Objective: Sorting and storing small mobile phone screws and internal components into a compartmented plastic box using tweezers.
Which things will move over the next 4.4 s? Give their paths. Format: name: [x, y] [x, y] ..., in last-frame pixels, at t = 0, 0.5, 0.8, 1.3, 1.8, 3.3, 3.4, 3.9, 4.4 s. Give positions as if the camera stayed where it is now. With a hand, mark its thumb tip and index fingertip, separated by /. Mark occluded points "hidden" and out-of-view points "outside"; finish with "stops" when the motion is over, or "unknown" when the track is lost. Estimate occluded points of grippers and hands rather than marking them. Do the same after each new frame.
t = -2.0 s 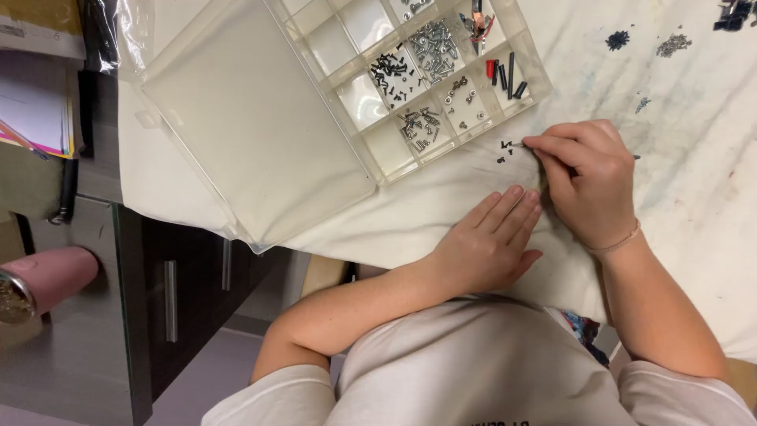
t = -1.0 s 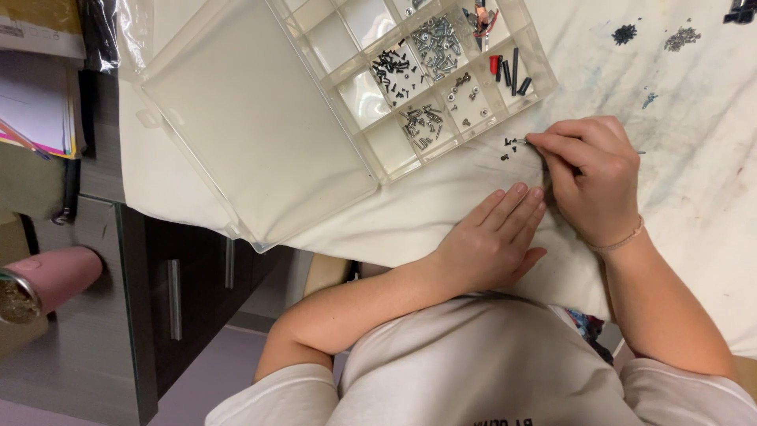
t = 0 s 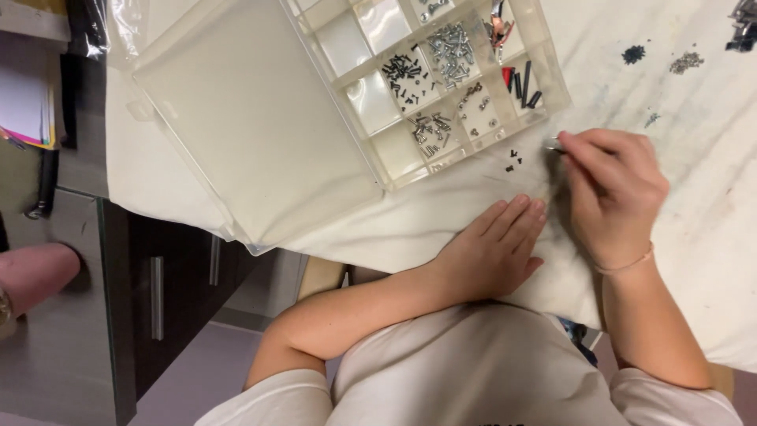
black curved tweezers: [580, 151] [570, 165] [568, 164] [596, 150] [501, 81] [562, 183] [567, 178] [562, 181] [587, 177]
tiny black screw: [513, 153] [513, 153] [514, 151] [539, 131] [416, 78] hidden hidden hidden hidden
tiny black screw: hidden hidden hidden [512, 157] [512, 157] [512, 157] [512, 157] [519, 163] [532, 154]
right hand: [574, 147]/[564, 139] [547, 155]/[533, 150] [546, 154]/[531, 151] [568, 134]/[564, 125] [455, 85]/[433, 77] [544, 172]/[545, 159] [543, 170]/[545, 157] [538, 162]/[540, 157] [561, 160]/[563, 155]

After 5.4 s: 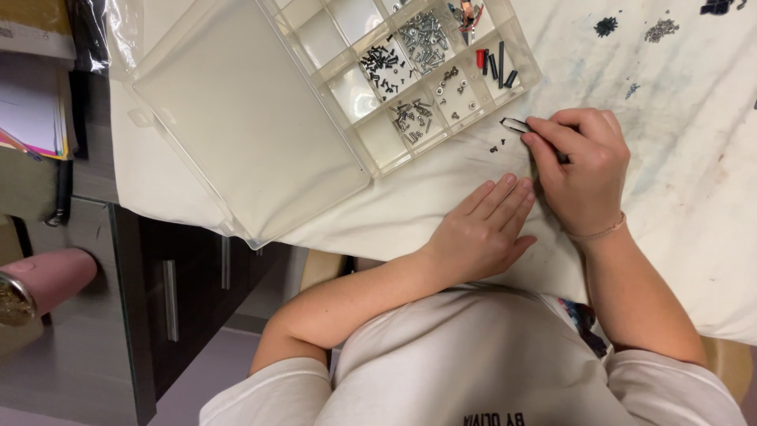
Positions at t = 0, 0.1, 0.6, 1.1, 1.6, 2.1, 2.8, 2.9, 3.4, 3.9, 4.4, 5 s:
black curved tweezers: [556, 149] [557, 149] [558, 151] [559, 153] [479, 69] [575, 150] [554, 160] [553, 159] [513, 95] [566, 94] [549, 170] [555, 129]
tiny black screw: [503, 121] [504, 119] [503, 120] [505, 121] [406, 78] hidden hidden hidden hidden hidden hidden hidden
tiny black screw: [503, 142] [503, 142] [503, 142] [503, 142] [503, 142] [503, 142] [507, 143] [507, 143] [448, 82] hidden hidden hidden
tiny black screw: [492, 150] [492, 150] [492, 150] [492, 150] [492, 150] [492, 150] [492, 150] [492, 150] [492, 150] [492, 150] [493, 148] [488, 110]
left hand: [535, 236]/[534, 196] [534, 235]/[532, 196] [535, 236]/[533, 197] [534, 237]/[533, 197] [534, 238]/[533, 190] [535, 231]/[532, 191] [536, 232]/[532, 194] [534, 233]/[532, 195] [534, 232]/[531, 192] [535, 231]/[533, 194] [538, 233]/[528, 205] [535, 230]/[524, 210]
right hand: [531, 127]/[530, 122] [531, 126]/[530, 121] [532, 128]/[532, 125] [535, 128]/[532, 128] [446, 72]/[445, 73] [552, 133]/[550, 129] [536, 142]/[530, 144] [537, 144]/[530, 145] [480, 78]/[476, 75] [542, 83]/[545, 66] [527, 149]/[522, 146] [518, 111]/[518, 106]

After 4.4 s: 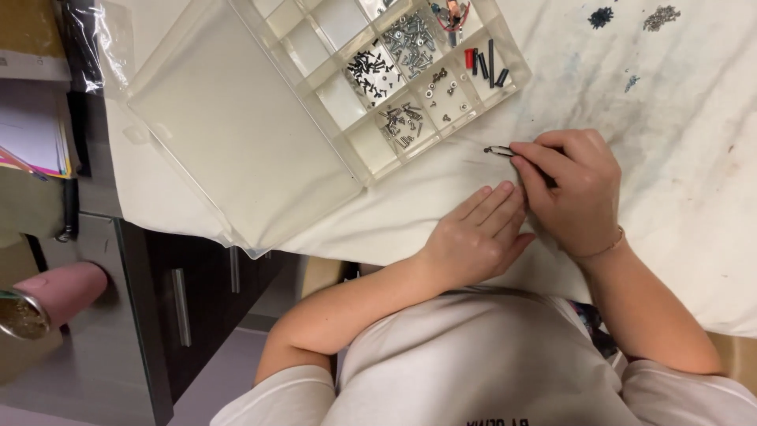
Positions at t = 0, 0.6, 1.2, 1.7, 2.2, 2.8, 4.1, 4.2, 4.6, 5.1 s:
black curved tweezers: [544, 170] [526, 138] [489, 100] [538, 154] [516, 153] [482, 121] outside outside outside outside
tiny black screw: [486, 150] [475, 114] hidden hidden hidden hidden hidden hidden hidden hidden
tiny black screw: [490, 148] [490, 148] [490, 148] [490, 148] [470, 143] hidden hidden hidden hidden hidden
left hand: [536, 235]/[524, 207] [532, 232]/[520, 212] [529, 230]/[523, 201] [533, 233]/[526, 200] [529, 230]/[524, 200] [536, 232]/[522, 212] [578, 266]/[563, 201] [660, 292]/[671, 218] [679, 307]/[747, 243] [635, 317]/[666, 280]
right hand: [520, 150]/[515, 147] [506, 115]/[506, 109] [525, 94]/[521, 79] [520, 146]/[511, 146] [505, 141]/[499, 132] [506, 93]/[500, 62] outside outside outside outside

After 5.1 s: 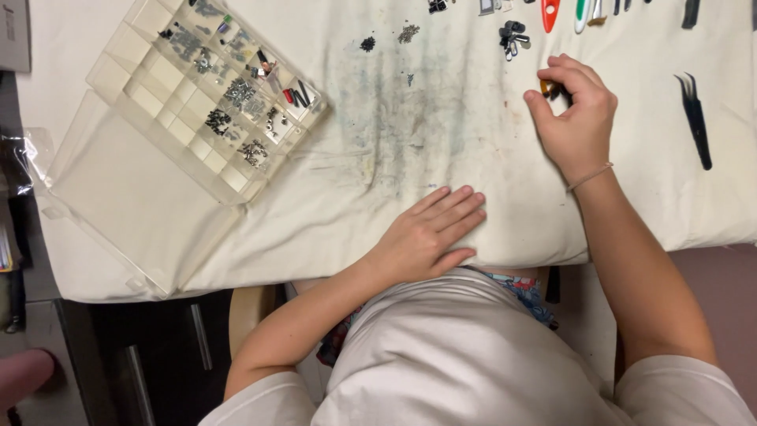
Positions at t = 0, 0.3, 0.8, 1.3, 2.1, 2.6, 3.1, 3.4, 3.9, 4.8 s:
clear compartment box with hinged lid: [173, 143] [173, 143] [173, 143] [173, 143] [173, 143] [173, 143] [178, 151] [185, 159] [208, 176] [217, 152]
bunch of small phone components: [552, 88] [565, 71] [524, 101] [468, 147] [433, 154] [398, 168] [389, 176] [366, 186] stops
orange flex cable component: [545, 86] [555, 55] [514, 88] [439, 142] [431, 145] [403, 156] [376, 167] [358, 173] stops
left hand: [474, 252]/[484, 212] [360, 210]/[356, 188] [325, 204]/[329, 191] [373, 212]/[375, 192] [421, 148]/[421, 114] [282, 213]/[299, 190] [202, 238]/[206, 226] [197, 236]/[190, 226] [247, 252]/[233, 233] [255, 252]/[297, 239]
right hand: [531, 93]/[540, 77] [557, 65]/[565, 40] [512, 98]/[510, 78] [684, 59]/[680, 55] [446, 142]/[438, 121] [396, 137]/[383, 128] [404, 130]/[389, 124] [362, 144]/[345, 139] [363, 161]/[348, 158] [434, 129]/[426, 115]

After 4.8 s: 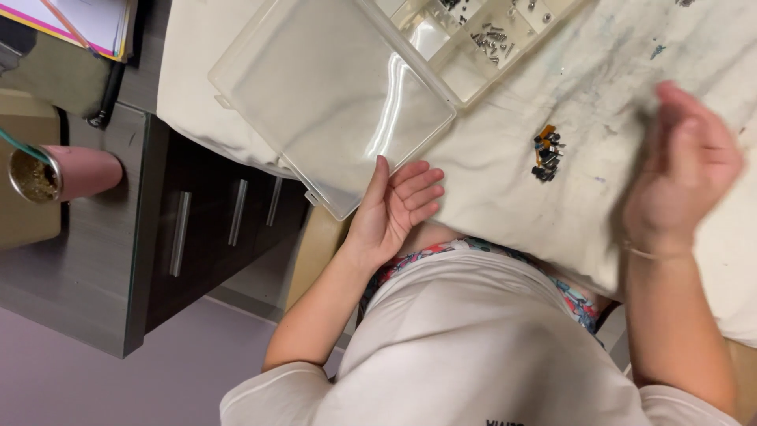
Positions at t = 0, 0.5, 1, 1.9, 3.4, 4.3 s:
black curved tweezers: hidden hidden hidden [622, 134] [635, 127] outside
orange flex cable component: [544, 134] [544, 134] [544, 134] [544, 134] [544, 134] [503, 51]
left hand: [382, 159]/[428, 167] [378, 150]/[408, 149] [520, 168]/[529, 134] [532, 187]/[538, 131] stops

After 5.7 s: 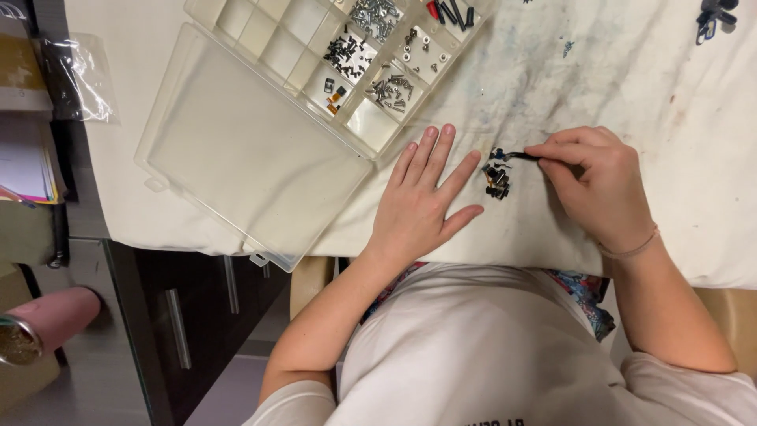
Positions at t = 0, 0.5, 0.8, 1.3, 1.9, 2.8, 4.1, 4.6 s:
black curved tweezers: [556, 161] [513, 115] [376, 79] [551, 100] [549, 161] [382, 78] [540, 170] [543, 177]
small blue camera module: [499, 155] [451, 119] [332, 93] [325, 97] stops
small black phone part: hidden [494, 151] [494, 151] [494, 151] [494, 151] [319, 92] hidden hidden
left hand: [484, 206]/[478, 153] [482, 206]/[473, 153] [477, 208]/[466, 161] [483, 205]/[473, 152] [482, 205]/[477, 151] [480, 207]/[464, 174] [483, 214]/[474, 158] [482, 215]/[474, 160]
right hand: [545, 156]/[529, 150] [488, 114]/[477, 107] [366, 71]/[346, 80] [533, 98]/[522, 76] [530, 155]/[518, 144] [362, 85]/[343, 78] [519, 172]/[510, 158] [523, 169]/[513, 164]

